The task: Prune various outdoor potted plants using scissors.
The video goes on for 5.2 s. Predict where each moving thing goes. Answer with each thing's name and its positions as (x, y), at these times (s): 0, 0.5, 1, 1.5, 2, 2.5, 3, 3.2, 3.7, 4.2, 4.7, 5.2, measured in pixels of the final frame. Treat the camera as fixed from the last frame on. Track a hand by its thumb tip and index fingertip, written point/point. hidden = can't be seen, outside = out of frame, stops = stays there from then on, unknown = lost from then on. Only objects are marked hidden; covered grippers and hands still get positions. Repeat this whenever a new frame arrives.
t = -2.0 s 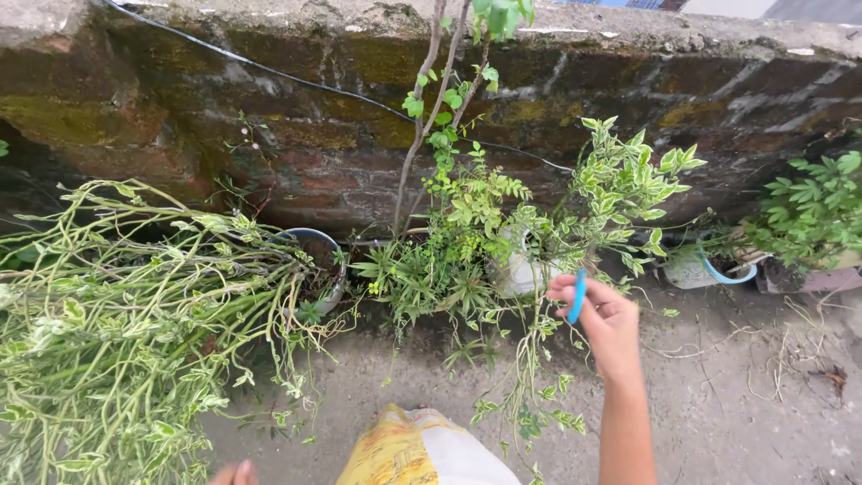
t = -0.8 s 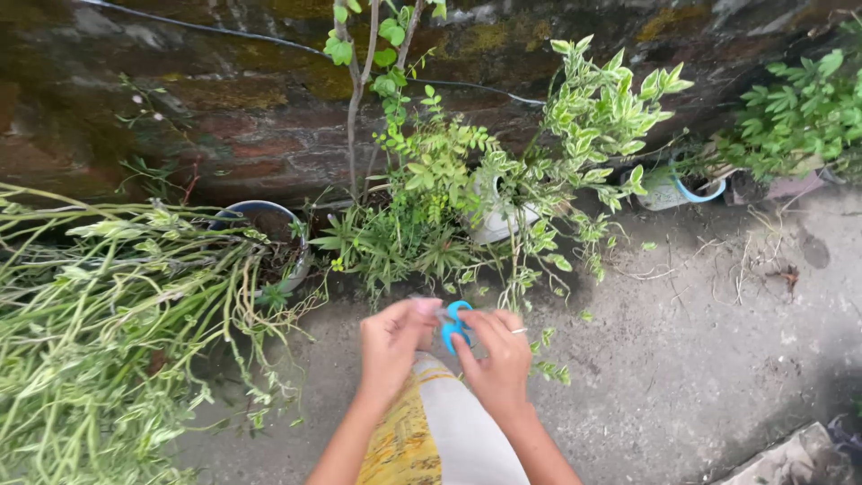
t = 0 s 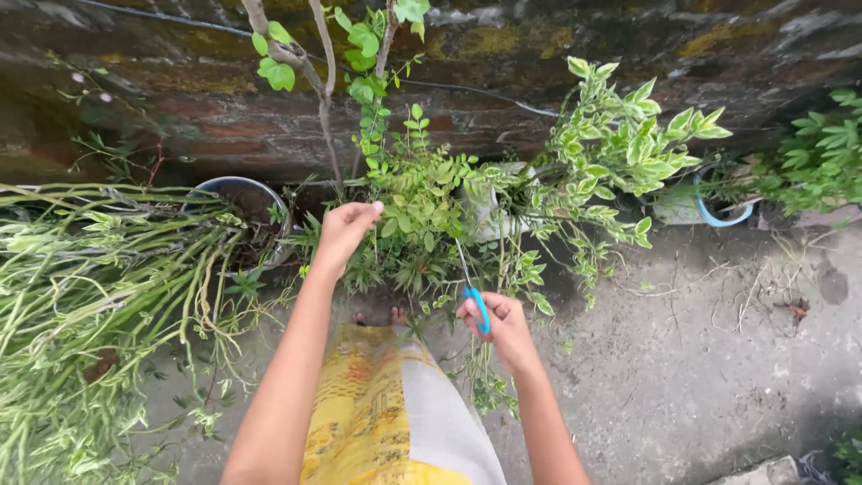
blue-handled scissors: (471, 292) (468, 292) (461, 288) (457, 282) (472, 267) (444, 245) (419, 245) (420, 240) (430, 245) (434, 235) (454, 265) (474, 241)
left hand: (377, 208)/(378, 212) (394, 204)/(373, 193) (385, 209)/(389, 207) (379, 211)/(390, 207) (405, 191)/(403, 194) (380, 205)/(379, 206) (388, 220)/(387, 217) (390, 222)/(390, 220) (392, 222)/(390, 219) (396, 225)/(393, 221) (313, 279)/(313, 271) (358, 247)/(355, 253)
right hand: (469, 304)/(464, 316) (464, 301)/(459, 315) (457, 296)/(453, 309) (453, 291)/(449, 301) (468, 276)/(460, 287) (443, 250)/(443, 272) (414, 246)/(419, 275) (417, 236)/(419, 268) (426, 234)/(428, 268) (428, 235)/(440, 260) (457, 272)/(464, 292) (479, 247)/(478, 268)

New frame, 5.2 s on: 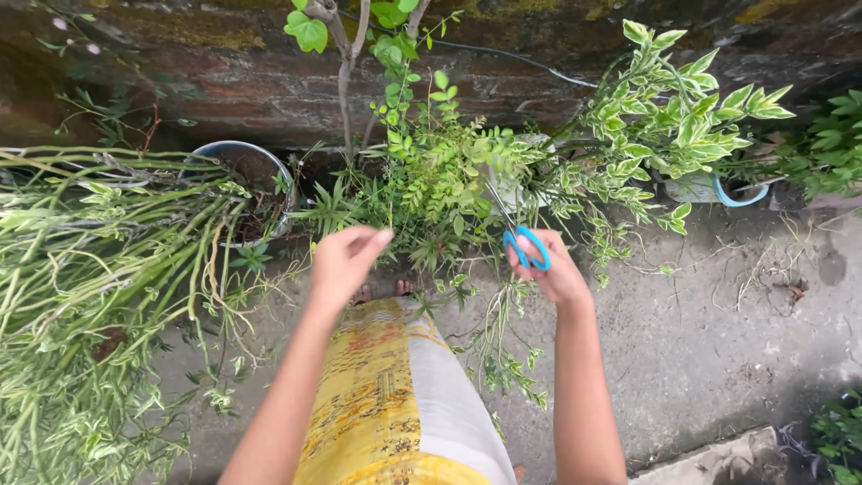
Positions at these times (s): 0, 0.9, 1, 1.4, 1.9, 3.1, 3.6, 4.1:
blue-handled scissors: (515, 233) (476, 227) (476, 226) (470, 222) (464, 225) (511, 230) (485, 213) (444, 174)
left hand: (388, 236)/(382, 240) (435, 214)/(430, 211) (435, 215)/(429, 211) (430, 216)/(425, 213) (427, 218)/(422, 213) (442, 191)/(428, 179) (436, 139)/(426, 141) (413, 132)/(403, 137)
right hand: (521, 241)/(516, 261) (475, 240)/(490, 253) (476, 237)/(489, 249) (469, 233)/(485, 248) (457, 233)/(478, 247) (504, 235)/(515, 255) (475, 232)/(505, 238) (441, 196)/(468, 186)

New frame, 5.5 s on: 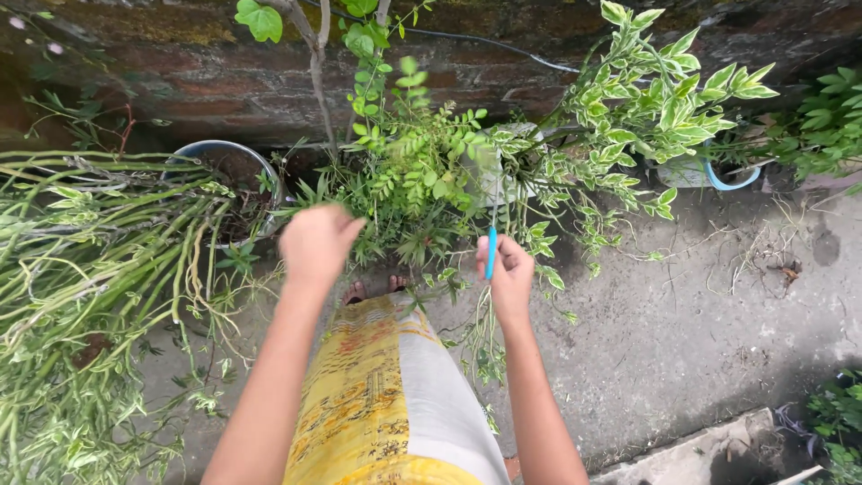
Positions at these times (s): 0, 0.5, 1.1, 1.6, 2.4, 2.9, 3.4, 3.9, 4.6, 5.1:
blue-handled scissors: (493, 237) (496, 232) (417, 198) (396, 173) (505, 274) (548, 281) (557, 288) (545, 270) (538, 276) (560, 295)
left hand: (363, 224)/(343, 227) (418, 164)/(415, 161) (358, 153)/(353, 149) (359, 158)/(355, 154) (241, 359)/(231, 361) (354, 239)/(353, 238) (407, 158)/(405, 156) (306, 155)/(300, 151) (235, 159)/(232, 159) (245, 312)/(232, 294)
right hand: (485, 240)/(480, 255) (486, 237)/(482, 252) (413, 218)/(438, 212) (396, 196)/(416, 177) (500, 273)/(498, 274) (540, 282)/(535, 280) (531, 276)/(553, 277) (523, 262)/(535, 270) (520, 264)/(525, 271) (551, 296)/(557, 290)

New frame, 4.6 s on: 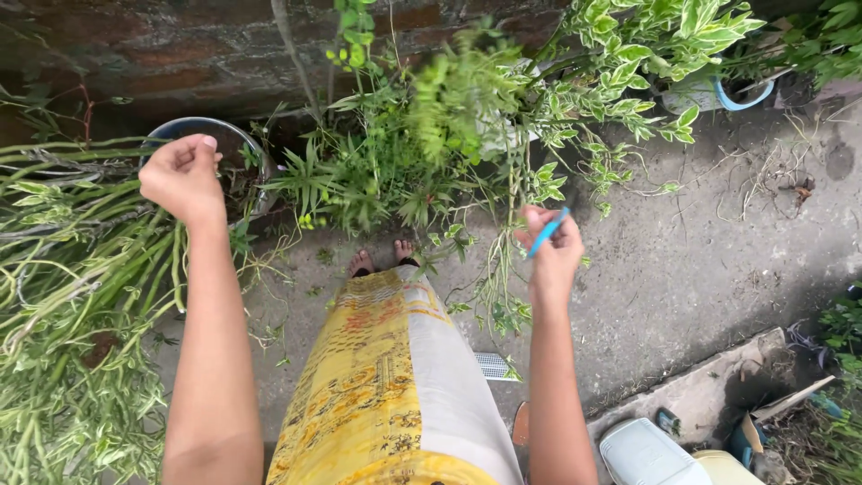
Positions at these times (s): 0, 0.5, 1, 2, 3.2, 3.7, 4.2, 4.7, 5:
blue-handled scissors: (552, 225) (577, 243) (602, 201) (545, 176) (508, 156) (495, 164) (518, 169) (496, 163) (509, 151)
left hand: (205, 137)/(202, 137) (250, 301)/(233, 284) (472, 170)/(468, 176) (490, 162)/(491, 148) (475, 180)/(481, 157) (466, 192)/(473, 166) (463, 187)/(468, 165) (464, 191)/(471, 168) (464, 194)/(469, 171)
right hand: (532, 214)/(538, 222) (568, 245)/(574, 238) (594, 211)/(605, 208) (544, 188)/(551, 183) (515, 168)/(524, 162) (503, 181)/(512, 161) (526, 186)/(536, 177) (505, 179)/(515, 167) (517, 166)/(525, 153)

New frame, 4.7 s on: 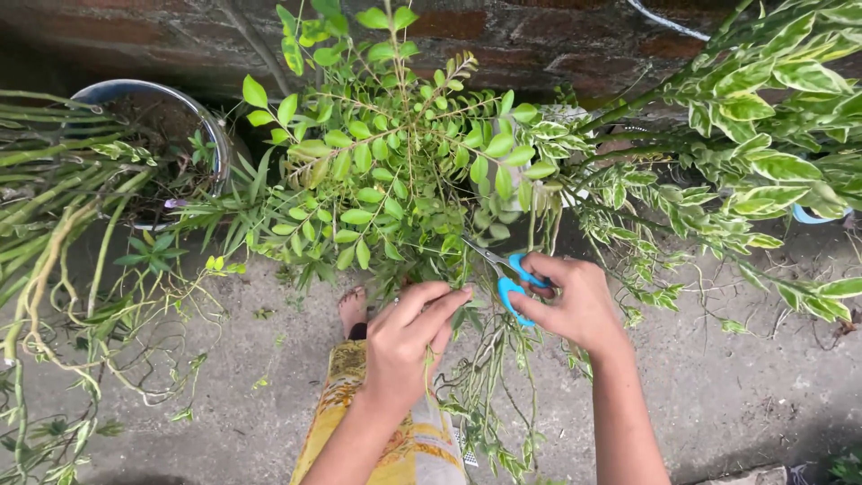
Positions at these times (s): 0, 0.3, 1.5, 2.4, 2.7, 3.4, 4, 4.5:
blue-handled scissors: (505, 268) (529, 258) (547, 208) (571, 168) (582, 142) (587, 172) (620, 201) (566, 245)
left hand: (443, 317)/(462, 292) (442, 323)/(458, 296) (449, 342)/(467, 315) (367, 238)/(364, 217) (380, 208)/(377, 191) (371, 344)/(357, 335) (570, 346)/(596, 304) (436, 371)/(436, 351)
right hand: (512, 298)/(531, 282) (534, 284)/(550, 267) (533, 226)/(575, 211) (537, 180)/(552, 165) (539, 158)/(550, 148) (582, 192)/(587, 182) (606, 211)/(614, 220) (556, 268)/(572, 270)

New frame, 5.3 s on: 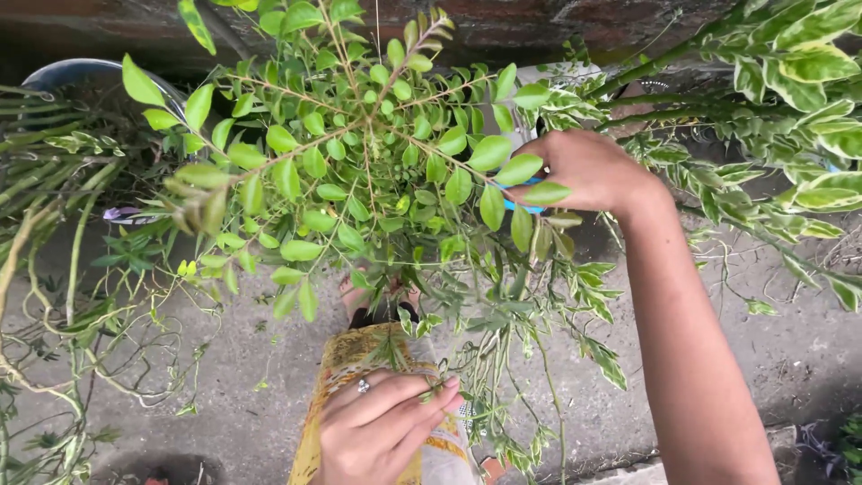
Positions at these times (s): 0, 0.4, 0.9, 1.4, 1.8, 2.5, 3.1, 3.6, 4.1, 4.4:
blue-handled scissors: (520, 193) (511, 192) (524, 184) (571, 218) (615, 271) (538, 336) (475, 368) (479, 375) (507, 370) (495, 368)
left hand: (449, 408)/(450, 385) (449, 405)/(448, 381) (450, 403)/(444, 381) (421, 404)/(422, 383) (401, 393)/(405, 366) (318, 401)/(334, 360) (273, 393)/(276, 376) (382, 317)/(384, 307) (240, 435)/(239, 420) (428, 346)/(424, 332)
right hand: (509, 208)/(515, 177) (518, 210)/(539, 190) (521, 202)/(524, 209) (560, 226)/(559, 248) (603, 280)/(591, 298) (533, 344)/(509, 347) (451, 376)/(458, 358) (455, 380)/(462, 364) (487, 373)/(491, 361) (481, 371)/(480, 366)

